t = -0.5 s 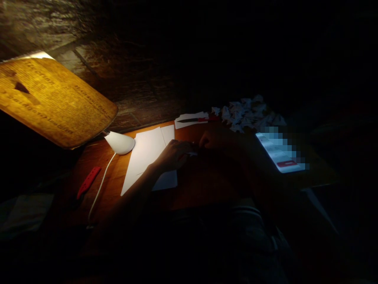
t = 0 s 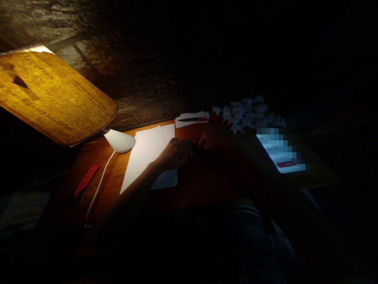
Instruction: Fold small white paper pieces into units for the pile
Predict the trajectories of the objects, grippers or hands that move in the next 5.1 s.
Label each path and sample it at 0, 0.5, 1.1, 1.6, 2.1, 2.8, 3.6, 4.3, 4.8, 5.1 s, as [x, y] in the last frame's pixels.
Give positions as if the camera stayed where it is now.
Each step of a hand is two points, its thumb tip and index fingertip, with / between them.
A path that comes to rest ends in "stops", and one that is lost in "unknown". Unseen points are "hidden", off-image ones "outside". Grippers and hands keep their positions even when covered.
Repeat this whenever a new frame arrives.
small folded white paper piece: [193, 151] [191, 150] [194, 146] [194, 147] stops
left hand: [186, 155]/[195, 153] [187, 155]/[196, 148] [186, 152]/[193, 145] [187, 152]/[196, 151] [189, 154]/[199, 152] stops
right hand: [207, 147]/[197, 149] [205, 148]/[196, 148] [199, 146]/[195, 146] [201, 148]/[194, 147] [201, 147]/[198, 146] [205, 145]/[201, 147] unknown

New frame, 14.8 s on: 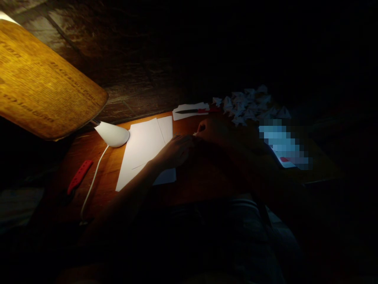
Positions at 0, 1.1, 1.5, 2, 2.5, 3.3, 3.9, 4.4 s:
small folded white paper piece: [195, 136] [196, 137] [197, 138] [196, 139] [193, 143] [192, 142] [190, 142] [191, 146]
left hand: [186, 151]/[195, 148] [186, 151]/[194, 146] [186, 151]/[195, 146] [186, 151]/[194, 148] [187, 140]/[192, 140] [184, 141]/[186, 141] [184, 144]/[188, 142] [188, 145]/[192, 145]
right hand: [196, 135]/[197, 135] [199, 140]/[197, 139] [202, 140]/[198, 140] [198, 137]/[199, 136] [195, 136]/[194, 136] [195, 137]/[194, 138] [202, 144]/[198, 145] [202, 132]/[198, 133]

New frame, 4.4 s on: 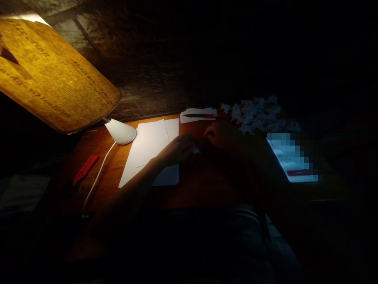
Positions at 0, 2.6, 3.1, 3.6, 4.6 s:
right hand: [208, 136]/[204, 138] [197, 142]/[197, 139] stops

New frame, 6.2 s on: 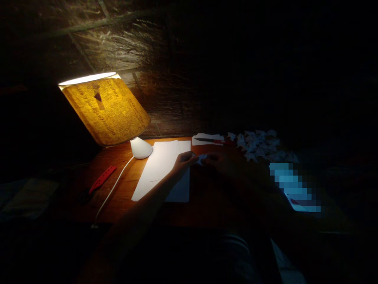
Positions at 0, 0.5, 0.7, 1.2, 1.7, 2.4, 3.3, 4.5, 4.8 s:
left hand: [200, 156]/[192, 162] [199, 155]/[193, 161] [199, 155]/[191, 161] [199, 155]/[193, 160] [198, 154]/[191, 159] [200, 158]/[192, 162] [200, 160]/[197, 157] [198, 166]/[203, 166] [198, 167]/[202, 165]

